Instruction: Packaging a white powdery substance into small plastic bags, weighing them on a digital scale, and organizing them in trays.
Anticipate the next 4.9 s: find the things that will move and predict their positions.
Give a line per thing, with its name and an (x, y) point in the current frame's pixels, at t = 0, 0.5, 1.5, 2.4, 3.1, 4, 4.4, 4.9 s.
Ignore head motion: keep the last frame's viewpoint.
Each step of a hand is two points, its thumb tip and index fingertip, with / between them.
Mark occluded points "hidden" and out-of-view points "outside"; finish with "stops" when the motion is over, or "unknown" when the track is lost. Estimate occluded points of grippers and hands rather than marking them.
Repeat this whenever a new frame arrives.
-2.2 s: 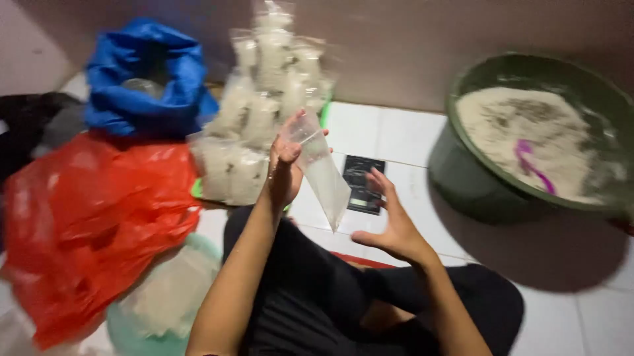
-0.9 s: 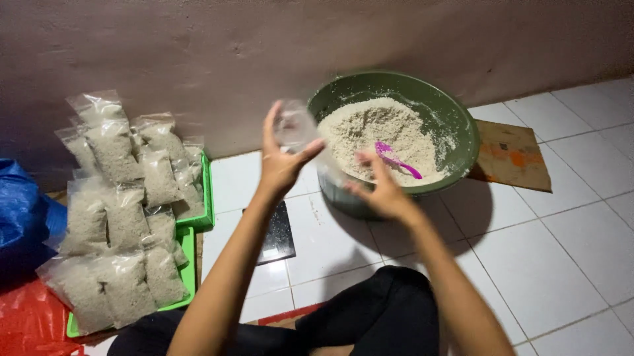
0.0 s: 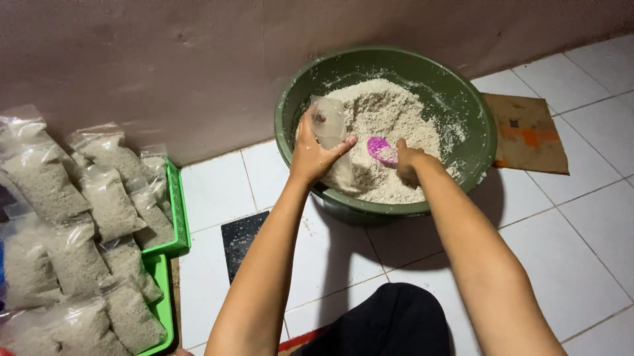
small clear plastic bag: (332, 136) (323, 134) (331, 125) (347, 124) (346, 125) (344, 121) (347, 119) (350, 123)
purple plastic scoop: (390, 155) (391, 152) (375, 171) (392, 92) (381, 93) (387, 162) (380, 153) (418, 110)
left hand: (358, 145)/(318, 106) (349, 131)/(305, 97) (353, 135)/(317, 101) (367, 143)/(331, 96) (362, 139)/(330, 97) (362, 136)/(329, 98) (364, 134)/(329, 95) (366, 139)/(337, 98)
right hand: (406, 179)/(407, 155) (404, 159)/(410, 156) (378, 171)/(380, 175) (413, 82)/(417, 80) (403, 75)/(415, 92) (394, 164)/(399, 167) (384, 148)/(398, 161) (437, 103)/(441, 109)

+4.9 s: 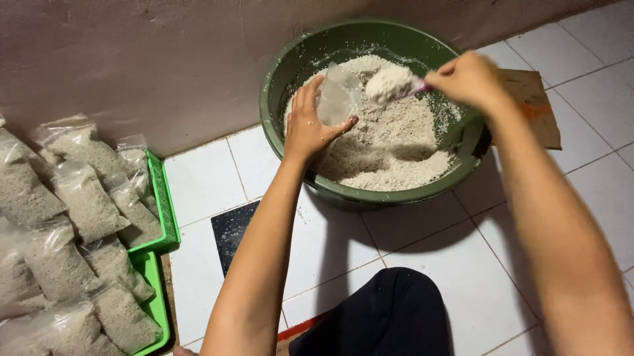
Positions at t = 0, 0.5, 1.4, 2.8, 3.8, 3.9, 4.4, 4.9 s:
purple plastic scoop: (411, 87) (378, 66) (367, 72) (370, 128) (400, 104) (407, 92) (388, 61) (349, 83)
right hand: (431, 78)/(435, 84) (396, 54)/(407, 50) (384, 60)/(398, 64) (369, 131)/(370, 132) (409, 97)/(410, 108) (420, 86)/(422, 94) (404, 48)/(400, 55) (353, 84)/(359, 78)

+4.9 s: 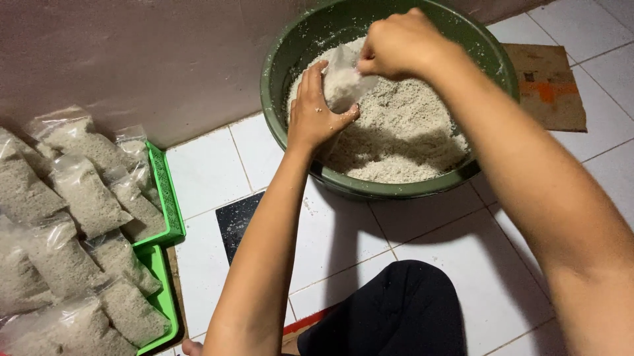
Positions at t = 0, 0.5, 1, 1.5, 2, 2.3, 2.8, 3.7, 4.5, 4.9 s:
purple plastic scoop: (359, 69) (351, 68) (415, 76) (375, 127) (369, 123) (369, 116) (420, 93) (412, 44) (346, 76) (344, 73)
right hand: (364, 70)/(370, 63) (369, 53)/(374, 51) (435, 66)/(447, 76) (394, 127)/(397, 134) (371, 115)/(385, 127) (373, 109)/(388, 128) (433, 86)/(441, 90) (432, 31)/(437, 29) (357, 71)/(363, 65) (363, 56)/(371, 57)

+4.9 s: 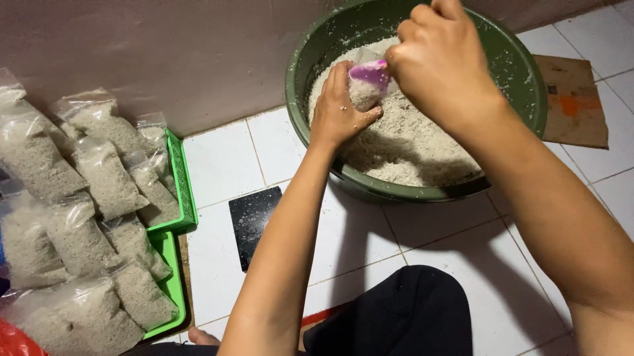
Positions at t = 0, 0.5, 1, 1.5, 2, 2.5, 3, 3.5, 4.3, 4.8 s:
purple plastic scoop: (376, 70) (441, 39) (425, 101) (398, 116) (397, 114) (424, 96) (446, 44) (475, 71) (415, 49) (389, 47)
right hand: (399, 54)/(405, 55) (463, 36)/(477, 24) (434, 108)/(442, 114) (404, 120)/(408, 120) (400, 107)/(416, 121) (439, 92)/(445, 98) (468, 27)/(468, 35) (497, 65)/(516, 53) (432, 34)/(444, 33) (394, 42)/(421, 33)

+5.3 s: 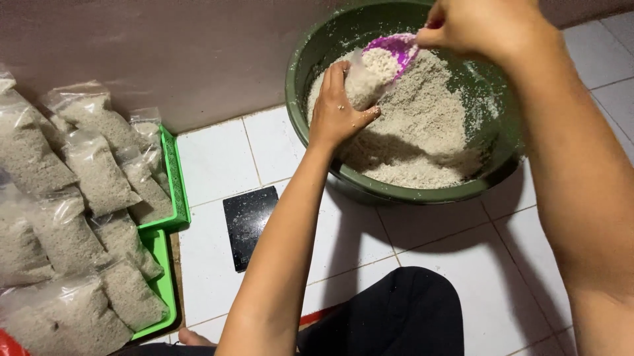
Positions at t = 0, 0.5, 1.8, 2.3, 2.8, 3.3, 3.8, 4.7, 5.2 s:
small clear plastic bag: (368, 84) (368, 84) (362, 86) (364, 85) (364, 99) (372, 99) (368, 104) (372, 103) (367, 96)
purple plastic scoop: (404, 48) (407, 57) (402, 136) (408, 135) (452, 139) stops
left hand: (377, 111)/(349, 64) (375, 113)/(349, 64) (375, 111)/(346, 64) (376, 111)/(347, 64) (341, 73)/(357, 72) (347, 78)/(347, 77) (355, 87)/(357, 83) (345, 78)/(346, 75) (338, 72)/(340, 72)
right hand: (417, 38)/(437, 32) (424, 53)/(437, 44) (411, 131)/(423, 142) (414, 130)/(422, 123) (386, 99)/(386, 96) (410, 88)/(408, 89) (395, 94)/(394, 97) (416, 88)/(414, 93) (411, 88)/(410, 94)

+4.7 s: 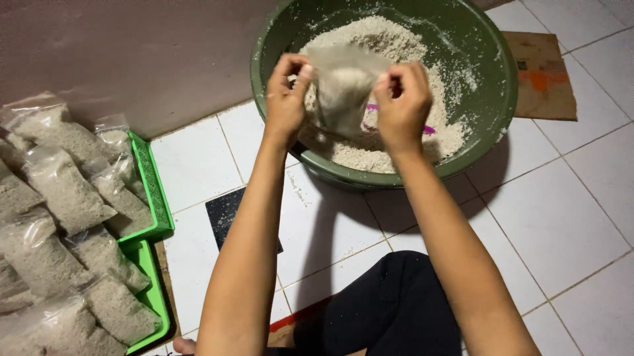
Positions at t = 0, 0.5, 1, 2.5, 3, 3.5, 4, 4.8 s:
small clear plastic bag: (343, 92) (336, 86) (331, 88) (330, 99) (330, 101) (331, 100) (333, 105) (334, 105)
left hand: (311, 68)/(312, 64) (303, 62)/(305, 61) (302, 65)/(303, 63) (339, 88)/(327, 59) (339, 87)/(328, 54) (339, 88)/(329, 54) (333, 87)/(325, 62) (325, 83)/(314, 52)
right hand: (388, 72)/(386, 78) (382, 73)/(381, 79) (359, 83)/(361, 67) (351, 85)/(349, 86) (350, 87)/(348, 84) (355, 82)/(352, 83) (346, 85)/(348, 88) (356, 83)/(352, 80)

